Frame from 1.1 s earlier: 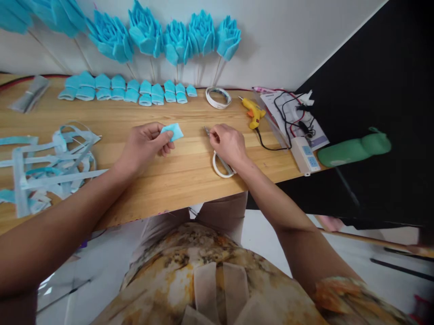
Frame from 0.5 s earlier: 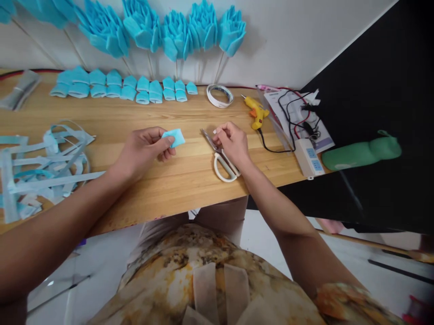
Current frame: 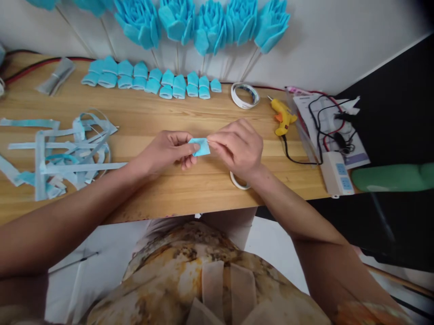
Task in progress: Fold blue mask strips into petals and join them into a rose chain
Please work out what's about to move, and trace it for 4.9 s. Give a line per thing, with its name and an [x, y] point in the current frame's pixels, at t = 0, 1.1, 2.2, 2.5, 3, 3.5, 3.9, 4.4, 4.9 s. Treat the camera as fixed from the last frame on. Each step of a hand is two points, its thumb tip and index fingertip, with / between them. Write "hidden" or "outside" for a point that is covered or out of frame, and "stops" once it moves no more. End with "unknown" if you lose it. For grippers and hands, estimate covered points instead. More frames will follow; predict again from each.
folded blue mask petal: [200, 147] [195, 143] [195, 131] [199, 135] [195, 131] [197, 133] [197, 131] [196, 134] [197, 135]
left hand: [204, 149]/[194, 156] [203, 143]/[195, 149] [199, 140]/[190, 146] [199, 142]/[191, 147] [199, 139]/[190, 147] [200, 141]/[193, 146] stops
right hand: [209, 142]/[203, 140] [201, 150]/[195, 145] [200, 135]/[190, 115] [204, 133]/[195, 115] [234, 105]/[227, 101] [228, 135]/[224, 137] [231, 130]/[229, 133] [209, 127]/[203, 129] [207, 133]/[201, 136]

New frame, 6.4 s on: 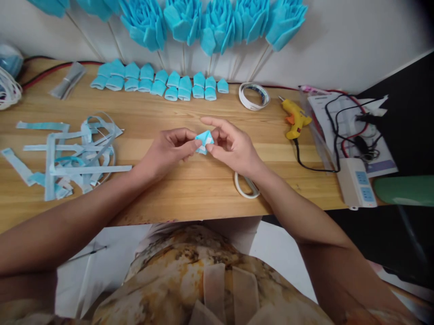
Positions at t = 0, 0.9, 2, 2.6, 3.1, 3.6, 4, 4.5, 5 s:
left hand: [204, 143]/[199, 149] [204, 150]/[196, 154] [202, 142]/[194, 149] [202, 142]/[196, 148] [204, 142]/[197, 146] [203, 142]/[196, 147] [203, 144]/[195, 150] [204, 149]/[196, 155] [203, 154]/[191, 160]
right hand: [204, 146]/[198, 122] [209, 138]/[201, 124] [207, 144]/[197, 124] [206, 146]/[196, 128] [208, 140]/[201, 127] [205, 147]/[209, 150] [202, 148]/[214, 150] [203, 147]/[212, 154] [201, 140]/[210, 152]

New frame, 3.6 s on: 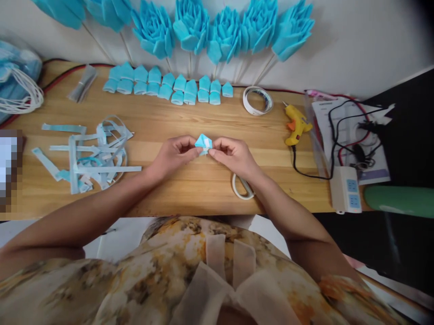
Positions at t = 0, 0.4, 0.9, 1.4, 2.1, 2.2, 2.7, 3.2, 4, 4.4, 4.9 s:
folded blue mask petal: [203, 144] [204, 144] [206, 151] [207, 156] [206, 152] [205, 148] [203, 147] [203, 146] [202, 148] [204, 150] [203, 151]
left hand: [205, 150]/[198, 153] [205, 151]/[197, 155] [206, 156]/[198, 160] [205, 160]/[194, 164] unknown
right hand: [207, 153]/[210, 155] [204, 155]/[214, 156] [204, 155]/[213, 159] [203, 149]/[211, 157] [211, 144]/[214, 159] [206, 150]/[213, 158] [211, 143]/[212, 158] [204, 151]/[210, 153] [205, 153]/[204, 156] stops

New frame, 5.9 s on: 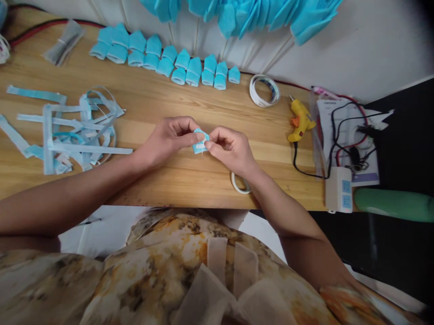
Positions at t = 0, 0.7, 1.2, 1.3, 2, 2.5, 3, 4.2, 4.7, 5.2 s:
folded blue mask petal: [201, 141] [198, 140] [204, 132] [205, 132] [206, 135] [206, 135] [205, 129] [214, 120] stops
left hand: [209, 138]/[199, 141] [209, 137]/[197, 140] [206, 135]/[200, 138] [207, 136]/[202, 138] [207, 139]/[204, 141] [208, 140]/[203, 142] [198, 119]/[191, 125] [204, 127]/[200, 127] [214, 122]/[202, 129] [209, 119]/[202, 112]
right hand: [201, 143]/[211, 148] [199, 146]/[205, 150] [206, 139]/[207, 144] [206, 139]/[207, 144] [208, 141]/[207, 146] [207, 141]/[207, 147] [210, 137]/[211, 142] [219, 127]/[217, 133] [217, 128]/[219, 135] [218, 129]/[219, 136]

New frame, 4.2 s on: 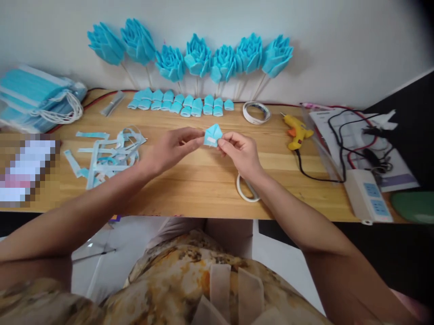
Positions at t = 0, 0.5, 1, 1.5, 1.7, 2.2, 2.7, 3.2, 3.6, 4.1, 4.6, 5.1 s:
folded blue mask petal: [213, 135] [215, 132] [214, 134] [213, 138] [215, 137] [216, 138] stops
left hand: [205, 140]/[203, 142] [213, 137]/[204, 144] [209, 135]/[203, 131] [213, 144]/[205, 148] [213, 138]/[203, 142] [210, 146]/[211, 145] [209, 148]/[209, 151] [206, 148]/[208, 152] [206, 149]/[207, 152] [207, 149]/[208, 152] [205, 150]/[207, 154] [204, 141]/[204, 147]
right hand: [217, 140]/[218, 146] [216, 141]/[219, 147] [217, 142]/[220, 148] [214, 145]/[221, 152] [215, 144]/[221, 151] [215, 146]/[220, 152] [216, 148]/[221, 154] [216, 150]/[220, 155] [216, 150]/[219, 155] [216, 150]/[220, 155] [215, 151]/[219, 155] [216, 147]/[223, 154]

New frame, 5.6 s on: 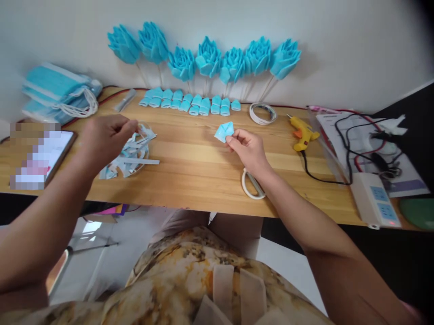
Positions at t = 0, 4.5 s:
left hand: [137, 123]/[136, 134] [185, 219]/[191, 212]

